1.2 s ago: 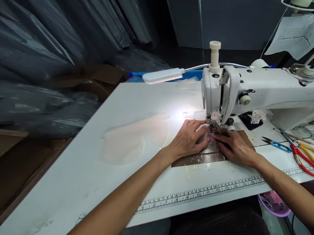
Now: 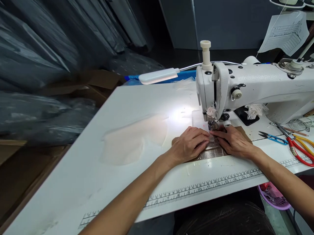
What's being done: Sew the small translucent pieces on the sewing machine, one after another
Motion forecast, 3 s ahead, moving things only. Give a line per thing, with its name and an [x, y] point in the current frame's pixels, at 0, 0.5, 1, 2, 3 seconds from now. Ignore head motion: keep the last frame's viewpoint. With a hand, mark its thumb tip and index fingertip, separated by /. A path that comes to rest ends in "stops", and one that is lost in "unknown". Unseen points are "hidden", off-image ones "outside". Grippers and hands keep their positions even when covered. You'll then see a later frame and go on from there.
small translucent fabric piece: [208, 134] [208, 134] [207, 134] [201, 126] [199, 121]
left hand: [208, 140]/[209, 142] [209, 142]/[209, 144] [208, 143]/[209, 146] [207, 144]/[210, 134] [207, 140]/[207, 131]
right hand: [219, 137]/[210, 133] [219, 137]/[210, 134] [219, 140]/[209, 137] [216, 139]/[208, 133] [221, 128]/[222, 132]

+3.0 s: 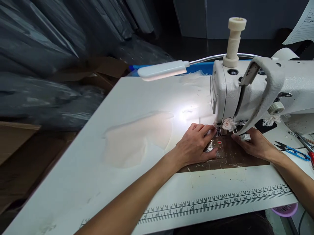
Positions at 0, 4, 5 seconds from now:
small translucent fabric piece: hidden [138, 140] [142, 146]
left hand: [216, 147]/[216, 136] [113, 128]/[119, 124] [128, 137]/[122, 121]
right hand: [234, 135]/[234, 139] [216, 181]/[190, 194] [148, 141]/[132, 107]

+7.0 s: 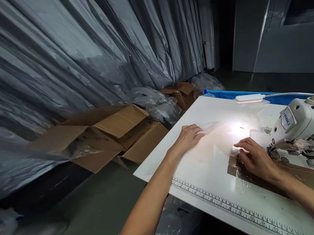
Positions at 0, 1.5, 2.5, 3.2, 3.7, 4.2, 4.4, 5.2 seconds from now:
small translucent fabric piece: [207, 140] [207, 138] [204, 136] [206, 134] [202, 133] [209, 139] [209, 139] [245, 174]
left hand: [201, 134]/[203, 134] [197, 129]/[198, 132] [197, 125]/[198, 128] [201, 128]/[198, 120] [205, 131]/[201, 120] [205, 130]/[199, 123] [209, 134]/[204, 123] [195, 125]/[190, 118]
right hand: [239, 150]/[232, 147] [233, 146]/[228, 138] [250, 169]/[242, 166] [242, 158]/[234, 155] [207, 127]/[203, 130] [224, 143]/[223, 147] [219, 130]/[215, 139] [243, 179]/[243, 179]

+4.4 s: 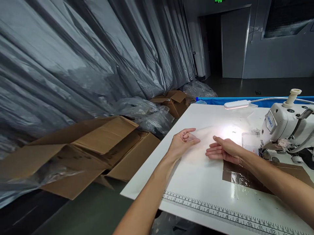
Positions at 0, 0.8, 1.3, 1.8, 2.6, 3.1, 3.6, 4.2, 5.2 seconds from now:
small translucent fabric piece: [202, 146] [240, 178] [264, 181] [272, 175] [254, 171] [250, 168] [251, 168] [250, 168] [256, 171]
left hand: [202, 141]/[196, 130] [188, 133]/[182, 126] [250, 173]/[270, 164] [253, 175]/[262, 167] [253, 174]/[247, 158] [247, 163]/[240, 150] [250, 161]/[237, 149] [252, 161]/[237, 149] [258, 164]/[255, 163]
right hand: [212, 136]/[208, 146] [237, 183]/[238, 183] [265, 199]/[269, 197] [286, 174]/[285, 176] [253, 168]/[250, 165] [266, 172]/[256, 163] [271, 172]/[259, 165] [270, 173]/[259, 167] [272, 181]/[258, 176]

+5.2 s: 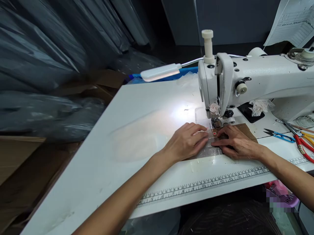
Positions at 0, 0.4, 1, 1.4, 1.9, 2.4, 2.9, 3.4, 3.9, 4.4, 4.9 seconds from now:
small translucent fabric piece: [207, 144] [209, 142] [210, 141] [209, 139] [209, 139] [210, 139] [210, 141] [209, 140] [207, 131] [207, 128] [206, 122]
left hand: [206, 137]/[206, 136] [211, 137]/[210, 132] [210, 135]/[211, 130] [210, 134]/[213, 126] [210, 135]/[214, 127] [211, 136]/[214, 127] [210, 136]/[214, 127] [211, 135]/[212, 126] [210, 138]/[213, 133] [212, 134]/[214, 128] [213, 135]/[214, 130]
right hand: [221, 146]/[209, 146] [222, 145]/[211, 144] [221, 142]/[211, 139] [221, 141]/[211, 136] [221, 141]/[210, 137] [221, 140]/[211, 137] [221, 141]/[210, 138] [220, 140]/[211, 135] [218, 137]/[210, 131] [221, 136]/[212, 132] [225, 128]/[218, 130]

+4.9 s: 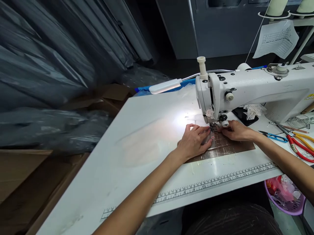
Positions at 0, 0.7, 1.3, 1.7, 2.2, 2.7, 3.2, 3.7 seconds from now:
small translucent fabric piece: [204, 127] [208, 135] [208, 136] [206, 133] [203, 129] [202, 127] [201, 124] [200, 121]
left hand: [211, 138]/[212, 134] [210, 146]/[213, 143] [210, 147]/[212, 146] [210, 151]/[211, 149] [207, 148]/[212, 143] [207, 145]/[212, 138] [207, 141]/[210, 133] [206, 139]/[210, 133]
right hand: [222, 131]/[216, 134] [221, 137]/[212, 136] [219, 139]/[211, 137] [220, 140]/[211, 138] [218, 138]/[211, 134] [217, 139]/[210, 136] [218, 138]/[212, 136] [223, 124]/[225, 131]

